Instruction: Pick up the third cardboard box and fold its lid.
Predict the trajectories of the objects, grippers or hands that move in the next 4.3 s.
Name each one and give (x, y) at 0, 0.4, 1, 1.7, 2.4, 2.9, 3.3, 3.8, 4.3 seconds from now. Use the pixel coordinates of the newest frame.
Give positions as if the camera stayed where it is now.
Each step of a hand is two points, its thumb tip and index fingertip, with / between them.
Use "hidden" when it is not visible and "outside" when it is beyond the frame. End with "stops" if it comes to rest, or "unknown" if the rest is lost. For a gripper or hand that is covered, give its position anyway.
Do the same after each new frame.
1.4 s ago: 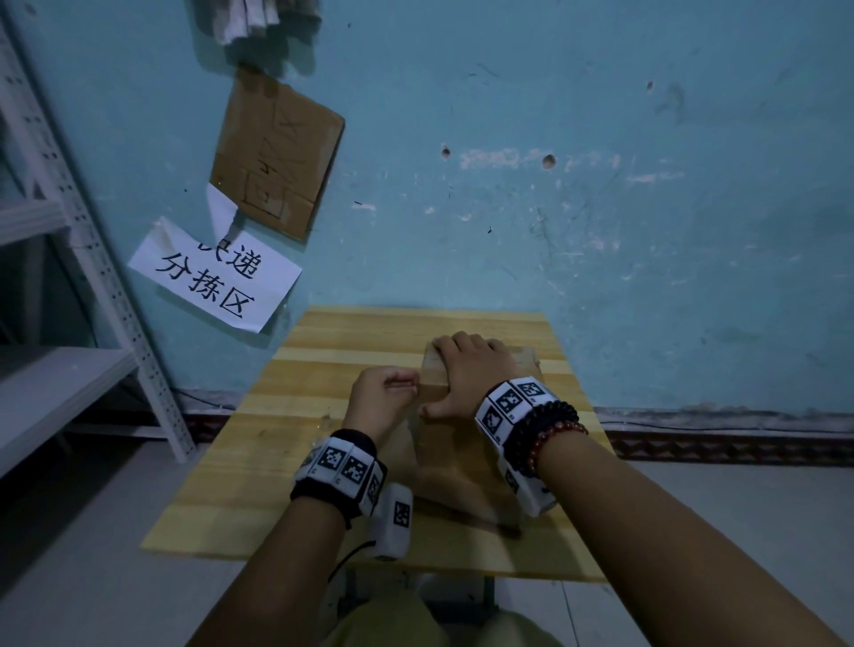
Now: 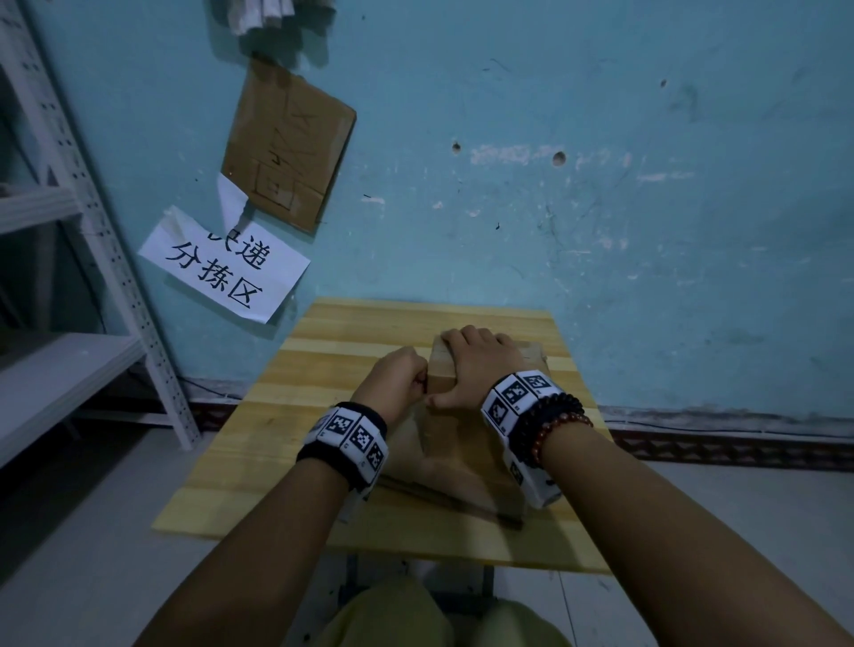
small brown cardboard box: (463, 424) (465, 422) (466, 422) (465, 421) (464, 424) (469, 419) (480, 415) stops
left hand: (422, 379)/(419, 384) (419, 382)/(423, 379) (414, 388)/(422, 395) (419, 380)/(410, 397) (342, 403)/(354, 395) (467, 366)/(463, 320) (473, 366)/(471, 346) (449, 317)/(470, 343) (461, 364)/(463, 343)
right hand: (425, 397)/(442, 335) (425, 398)/(441, 335) (423, 398)/(442, 333) (424, 397)/(442, 335) (423, 398)/(443, 334) (431, 398)/(445, 333) (473, 397)/(492, 351) (490, 370)/(499, 347) (507, 383)/(508, 386)

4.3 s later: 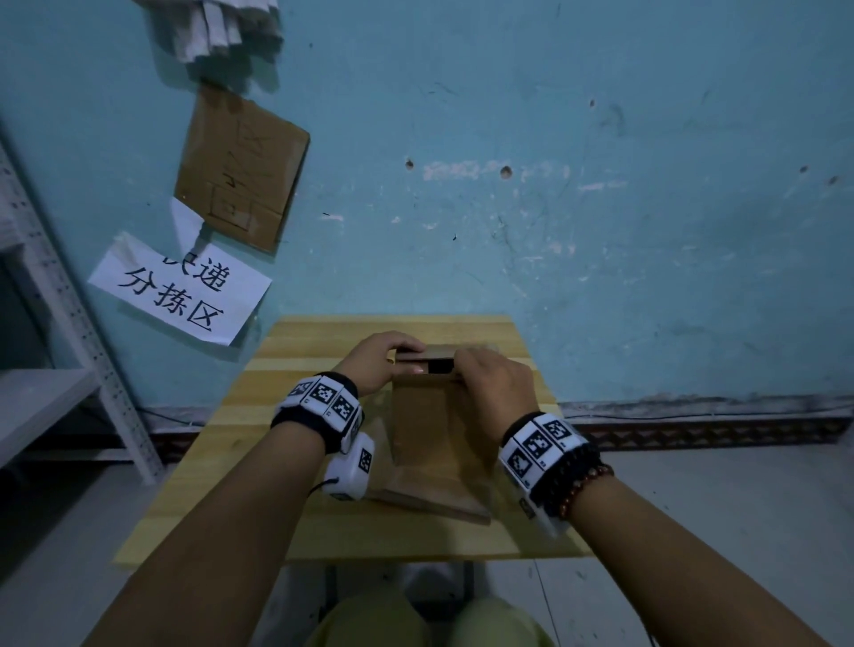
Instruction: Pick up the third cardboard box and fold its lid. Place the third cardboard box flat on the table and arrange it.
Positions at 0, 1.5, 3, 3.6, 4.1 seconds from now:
small brown cardboard box: (439, 414) (444, 404) (433, 439) (424, 403) (353, 334)
stack of flattened cardboard boxes: (422, 484) (422, 484) (413, 499) (410, 457) (349, 369)
left hand: (421, 370)/(422, 350) (396, 365)/(407, 336) (375, 441)/(342, 404) (385, 417)/(363, 372) (321, 380)/(313, 341)
right hand: (462, 384)/(463, 387) (489, 363)/(480, 348) (486, 443)/(496, 447) (480, 401)/(509, 381) (395, 351)/(404, 330)

